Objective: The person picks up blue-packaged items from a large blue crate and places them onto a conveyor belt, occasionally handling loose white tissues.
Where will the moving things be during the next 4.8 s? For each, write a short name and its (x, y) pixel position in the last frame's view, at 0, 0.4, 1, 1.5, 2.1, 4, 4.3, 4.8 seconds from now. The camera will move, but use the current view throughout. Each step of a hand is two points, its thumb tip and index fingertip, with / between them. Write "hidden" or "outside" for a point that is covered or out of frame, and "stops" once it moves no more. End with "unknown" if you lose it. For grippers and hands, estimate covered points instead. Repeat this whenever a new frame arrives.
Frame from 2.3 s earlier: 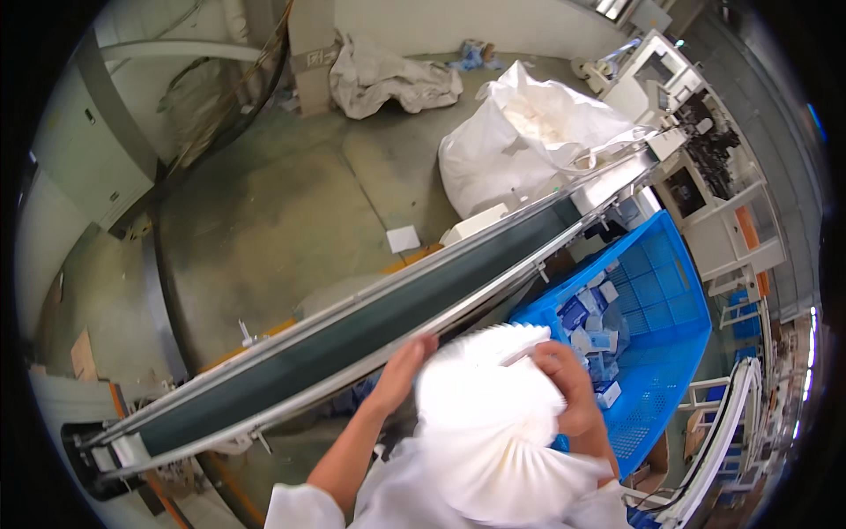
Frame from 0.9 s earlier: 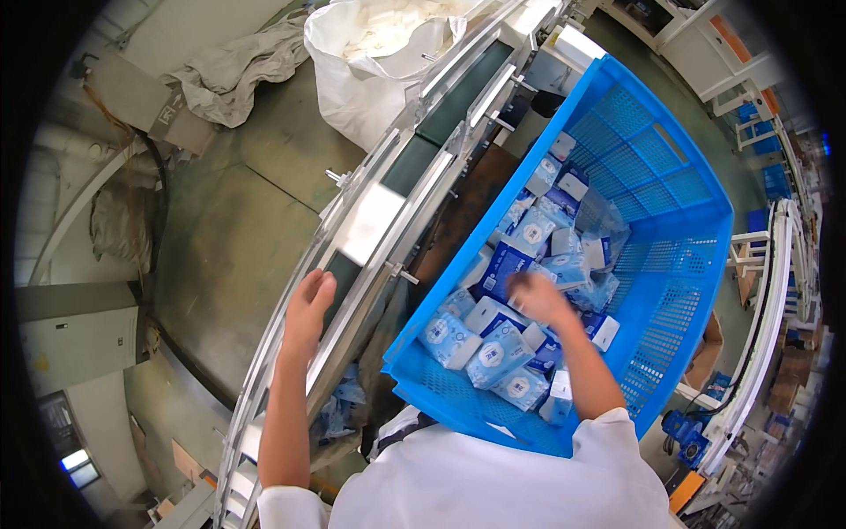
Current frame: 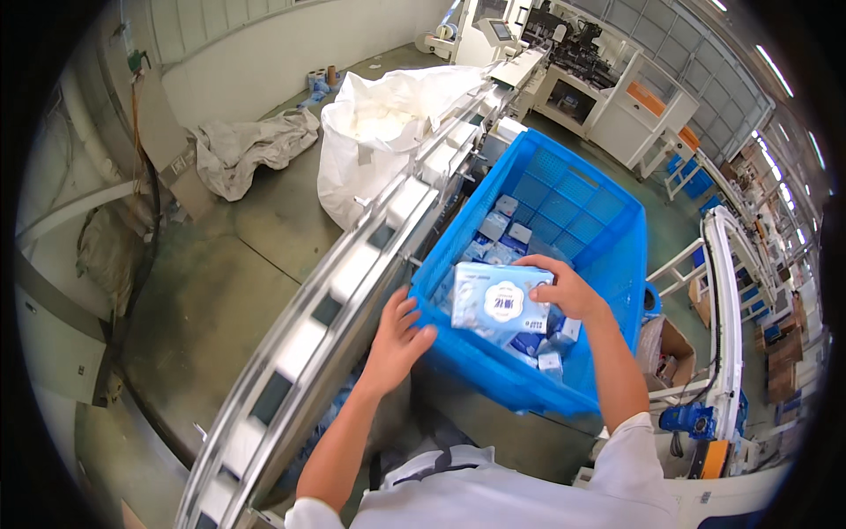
blue tissue pack wrapper: (501, 298) (439, 421) (477, 455) (461, 491) (404, 508) (357, 465) (346, 408) (349, 411)
white tissue stack: hidden hidden hidden hidden (392, 505) (418, 478) (419, 429) (356, 393)
left hand: (429, 329)/(415, 301) (419, 405)/(407, 387) (445, 451)/(462, 439) (428, 480)/(446, 469) (356, 503)/(356, 486) (392, 494)/(367, 471) (360, 419)/(352, 417) (366, 428)/(356, 425)
right hand: (523, 301)/(511, 273) (493, 370)/(479, 362) (502, 473)/(496, 470) (502, 492)/(499, 489) (420, 478)/(421, 479) (450, 468)/(417, 428) (456, 423)/(467, 370) (414, 406)/(428, 340)

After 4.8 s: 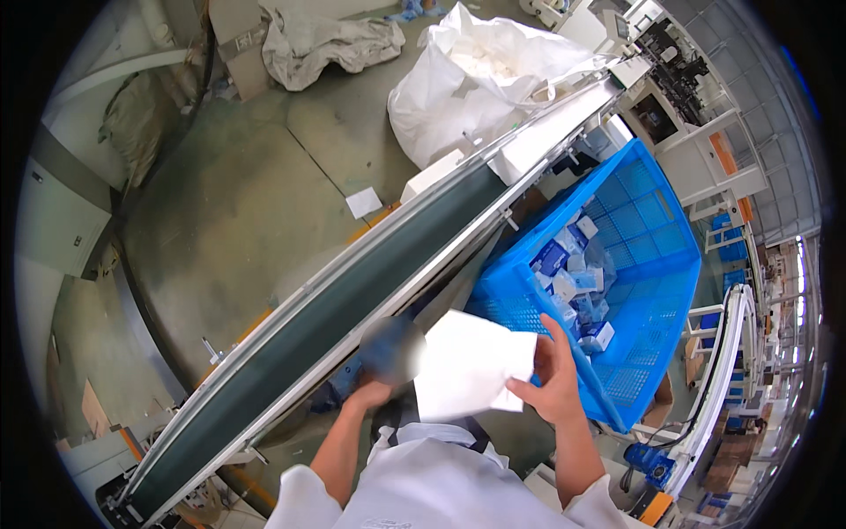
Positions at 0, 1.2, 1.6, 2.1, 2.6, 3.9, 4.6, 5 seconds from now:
white tissue stack: (473, 366) (535, 207) (609, 215) (520, 156) (542, 155) hidden hidden hidden
blue tissue pack wrapper: hidden hidden hidden (558, 273) (552, 276) (491, 457) (528, 447) (476, 474)
left hand: (399, 377)/(384, 367) (494, 229)/(468, 201) (448, 173)/(475, 184) (495, 177)/(485, 178) (565, 233)/(558, 222) (469, 438)/(429, 404) (507, 453)/(475, 447) (477, 501)/(466, 469)
right hand: (509, 386)/(541, 320) (559, 222)/(534, 172) (595, 214)/(561, 164) (536, 146)/(532, 131) (557, 289)/(545, 269) (558, 383)/(539, 363) (536, 426)/(532, 409) (462, 437)/(459, 434)

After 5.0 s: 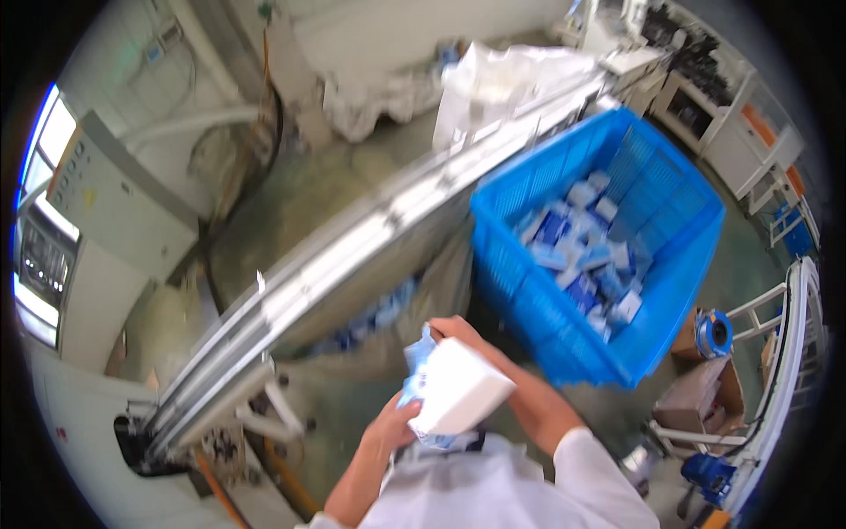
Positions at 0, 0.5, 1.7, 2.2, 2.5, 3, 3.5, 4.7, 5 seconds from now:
blue tissue pack wrapper: (420, 370) (378, 312) (393, 303) hidden hidden hidden hidden hidden hidden
white tissue stack: (461, 387) (431, 350) (432, 347) (401, 379) (410, 322) (362, 272) (382, 200) (498, 129) (498, 129)
blue tissue pack wrapper: hidden hidden hidden hidden hidden hidden hidden (536, 248) (539, 174)
left hand: (416, 400)/(425, 380) (376, 351)/(380, 324) (398, 316)/(386, 307) (351, 293)/(371, 292) (330, 287)/(359, 288) (332, 259)/(336, 239) (365, 183)/(357, 164) (408, 211)/(410, 211) (466, 198)/(469, 202)
right hand: (428, 350)/(428, 348) (424, 349)/(440, 294) (405, 343)/(449, 285) (351, 342)/(381, 281) (381, 318)/(409, 265) (448, 181)/(452, 166) (502, 138)/(492, 134) (551, 268)/(552, 249) (554, 209)/(553, 180)

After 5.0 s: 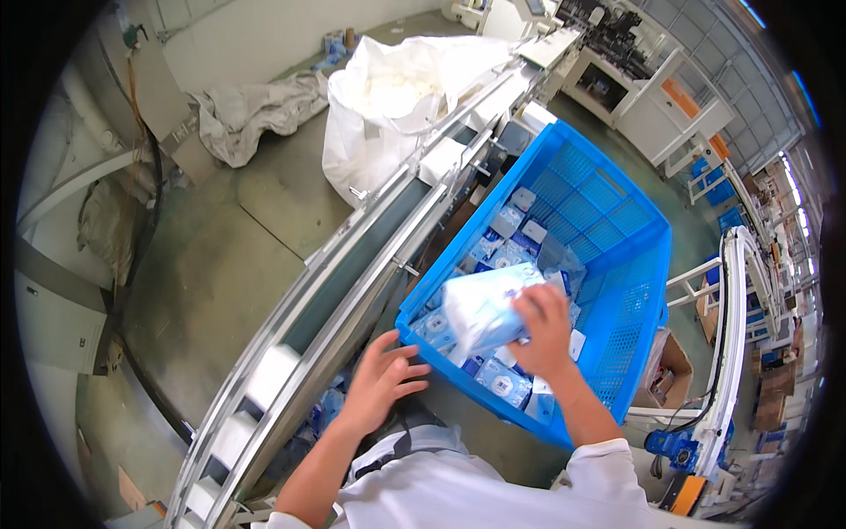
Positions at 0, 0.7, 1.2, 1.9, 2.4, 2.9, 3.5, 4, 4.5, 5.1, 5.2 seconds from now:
blue tissue pack wrapper: (493, 307) (338, 466) (404, 490) outside (335, 411) hidden hidden hidden hidden hidden hidden
white tissue stack: hidden hidden hidden outside (422, 528) (427, 505) (425, 492) outside (358, 506) (292, 510) outside
left hand: (400, 361)/(398, 340) (311, 474)/(308, 453) (413, 514)/(385, 491) outside (340, 415)/(327, 403) (342, 398)/(330, 391) outside/(400, 484) outside (341, 522)/(314, 473) (261, 454)/(262, 431) (256, 447)/(267, 428)
right hand: (508, 335)/(510, 307) (410, 450)/(393, 431) (448, 484)/(445, 477) outside/(469, 498) (429, 521)/(453, 471) (443, 492)/(461, 463) (427, 526)/(446, 517) (481, 526)/(442, 501) (384, 519)/(388, 469) outside/(320, 470) outside/(311, 468)

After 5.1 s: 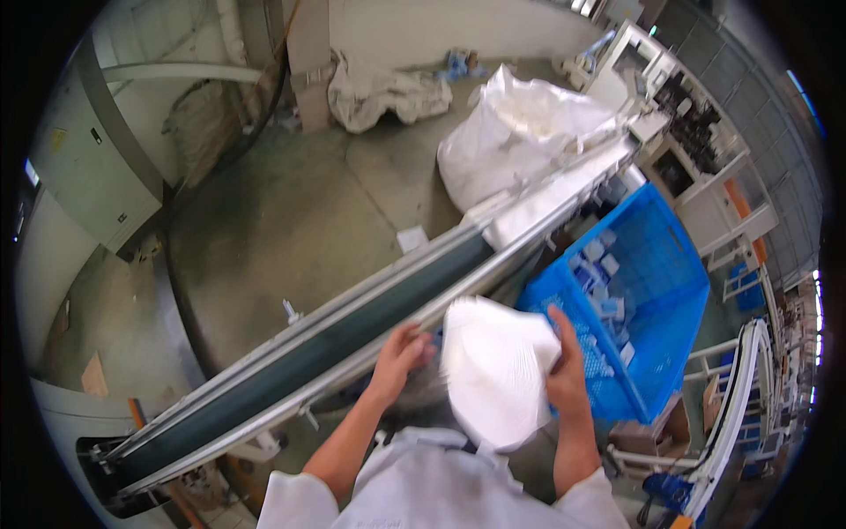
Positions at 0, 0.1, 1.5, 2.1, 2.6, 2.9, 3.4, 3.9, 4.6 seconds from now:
white tissue stack: (498, 370) (493, 410) (546, 277) (487, 248) hidden hidden hidden hidden hidden
blue tissue pack wrapper: hidden hidden hidden hidden (556, 294) (609, 277) (568, 345) (586, 399) (582, 441)
left hand: (422, 340)/(422, 322) (424, 330)/(431, 319) (523, 248)/(500, 233) (470, 250)/(457, 258) (505, 261)/(500, 258) (544, 303)/(540, 286) (549, 321)/(546, 319) (590, 389)/(579, 367) (579, 465)/(565, 431)
right hand: (526, 387)/(555, 317) (510, 391)/(542, 318) (564, 211)/(546, 209) (611, 253)/(604, 257) (551, 303)/(556, 296) (630, 277)/(618, 276) (598, 372)/(602, 352) (607, 389)/(596, 395) (602, 428)/(596, 425)

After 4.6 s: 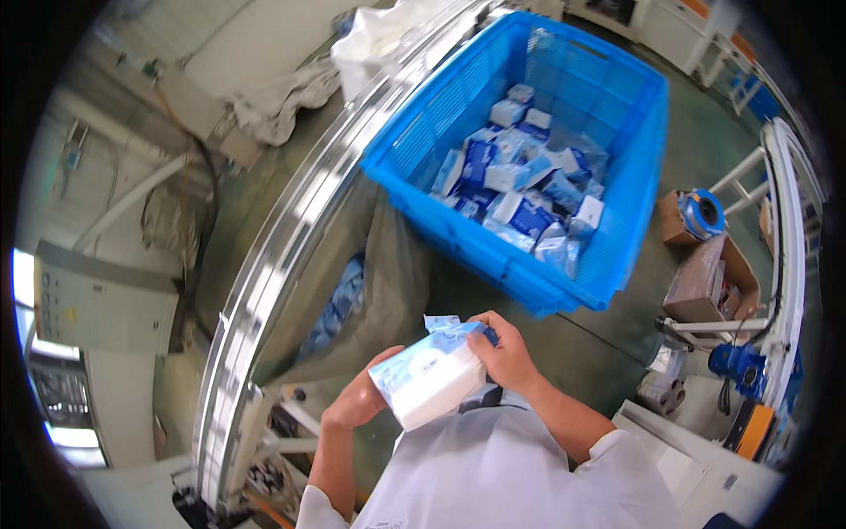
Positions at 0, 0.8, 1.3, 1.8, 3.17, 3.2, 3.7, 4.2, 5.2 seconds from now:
blue tissue pack wrapper: (426, 360) (352, 372) (303, 333) (292, 337) hidden hidden hidden hidden hidden
white tissue stack: (439, 390) (368, 381) (326, 362) (317, 340) (377, 296) (370, 300) (341, 309) (252, 318) (323, 179)
left hand: (389, 395)/(407, 349) (333, 389)/(369, 373) (294, 371)/(319, 338) (299, 360)/(306, 336) (345, 311)/(353, 302) (341, 309)/(351, 300) (306, 327)/(318, 292) (229, 286)/(242, 269) (310, 189)/(318, 190)
right hand: (471, 335)/(468, 332) (352, 324)/(354, 332) (373, 289)/(377, 291) (320, 306)/(329, 305) (408, 316)/(424, 255) (401, 324)/(412, 258) (370, 309)/(374, 255) (339, 219)/(346, 205) (373, 88)/(369, 103)

